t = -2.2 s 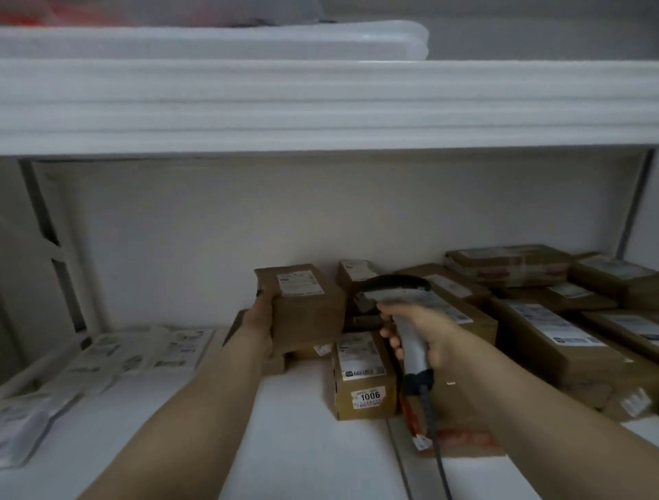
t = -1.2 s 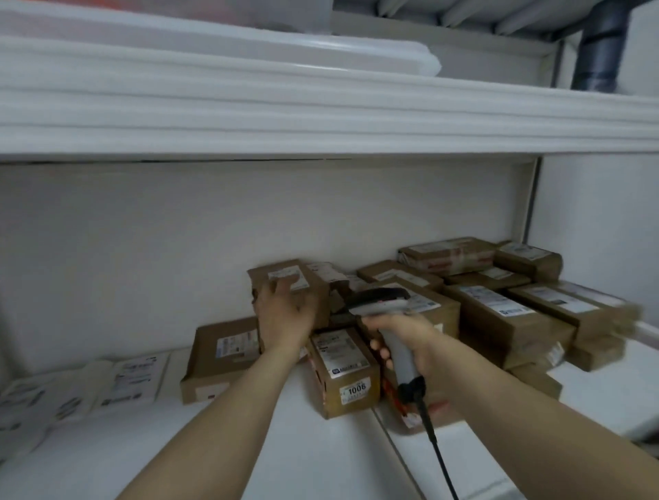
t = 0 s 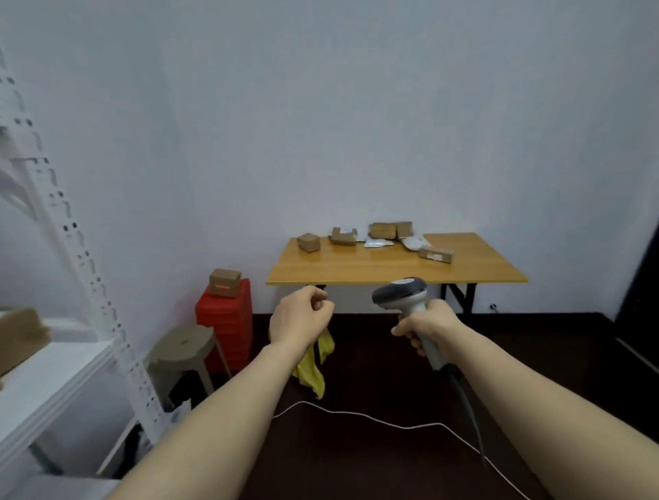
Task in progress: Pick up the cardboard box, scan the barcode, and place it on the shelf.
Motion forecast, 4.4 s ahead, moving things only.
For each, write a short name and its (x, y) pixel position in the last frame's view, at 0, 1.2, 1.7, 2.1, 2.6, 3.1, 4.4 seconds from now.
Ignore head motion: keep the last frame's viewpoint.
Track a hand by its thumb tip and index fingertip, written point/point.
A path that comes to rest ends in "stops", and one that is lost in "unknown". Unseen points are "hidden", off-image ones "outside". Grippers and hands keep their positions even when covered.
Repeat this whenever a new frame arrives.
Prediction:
gray and black barcode scanner: (410, 306) (428, 219) (417, 216) (410, 217) (412, 217) (412, 200) (385, 188)
cardboard box with yellow tape: (383, 231) (383, 231) (383, 231) (383, 229) (380, 227) (387, 207) (347, 204)
left hand: (326, 300)/(329, 295) (383, 224)/(379, 226) (376, 216)/(375, 225) (381, 216)/(375, 230) (378, 219)/(373, 227) (384, 206)/(380, 203) (350, 200)/(326, 207)
right hand: (395, 335)/(402, 330) (422, 229)/(424, 226) (410, 222)/(412, 221) (405, 222)/(406, 223) (407, 222)/(408, 222) (404, 197)/(403, 205) (379, 196)/(385, 195)

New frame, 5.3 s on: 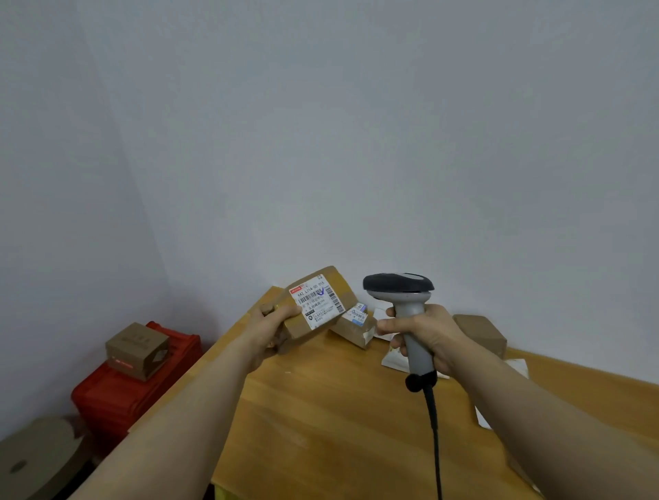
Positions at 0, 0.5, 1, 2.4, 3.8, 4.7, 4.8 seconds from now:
gray and black barcode scanner: (407, 305) (331, 358) outside hidden hidden hidden hidden
cardboard box with yellow tape: (312, 306) (241, 397) hidden hidden hidden hidden hidden
left hand: (300, 310)/(280, 310) (213, 405)/(211, 382) unknown
right hand: (377, 328)/(387, 320) (296, 374)/(307, 353) outside unknown

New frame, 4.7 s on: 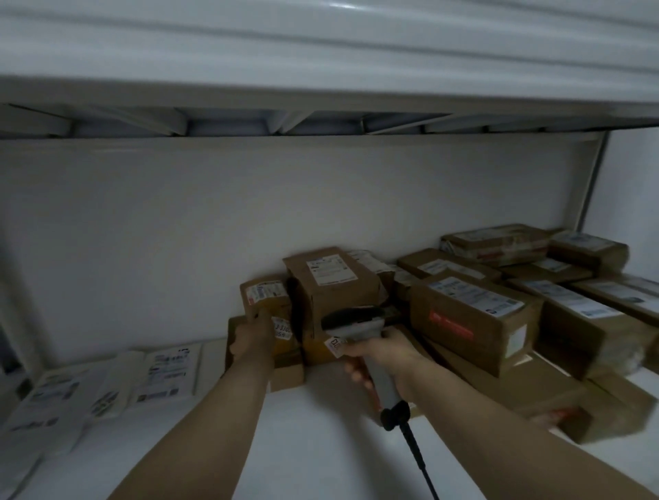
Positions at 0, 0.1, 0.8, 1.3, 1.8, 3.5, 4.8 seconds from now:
gray and black barcode scanner: (364, 336) (373, 339) outside hidden hidden outside hidden
left hand: (260, 310)/(260, 325) (263, 311)/(247, 327) outside outside unknown
right hand: (337, 348)/(342, 353) (346, 352)/(354, 354) outside unknown

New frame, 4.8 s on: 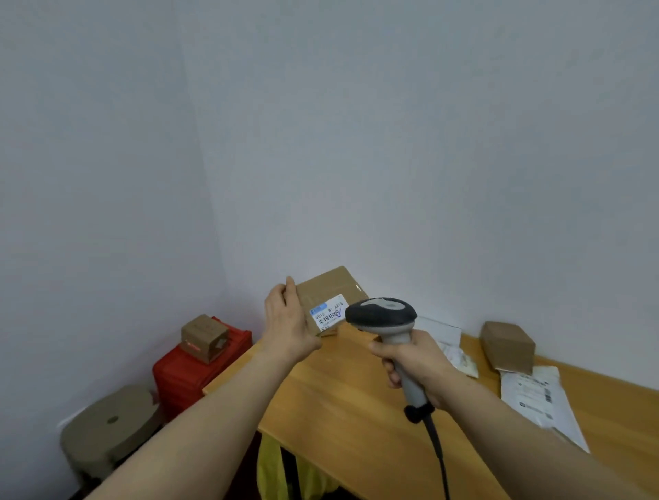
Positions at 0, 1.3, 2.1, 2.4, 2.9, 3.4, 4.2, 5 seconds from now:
gray and black barcode scanner: (391, 333) (368, 319) (379, 328) (255, 366) hidden hidden hidden hidden
small cardboard box with blue-white label: (329, 299) (307, 290) (299, 331) (189, 367) hidden hidden hidden hidden
left hand: (325, 335)/(283, 275) (295, 320)/(264, 263) (309, 360)/(258, 342) (184, 420)/(146, 402) unknown
right hand: (367, 347)/(376, 352) (347, 344)/(357, 342) (347, 348)/(362, 340) (217, 391)/(227, 375) unknown

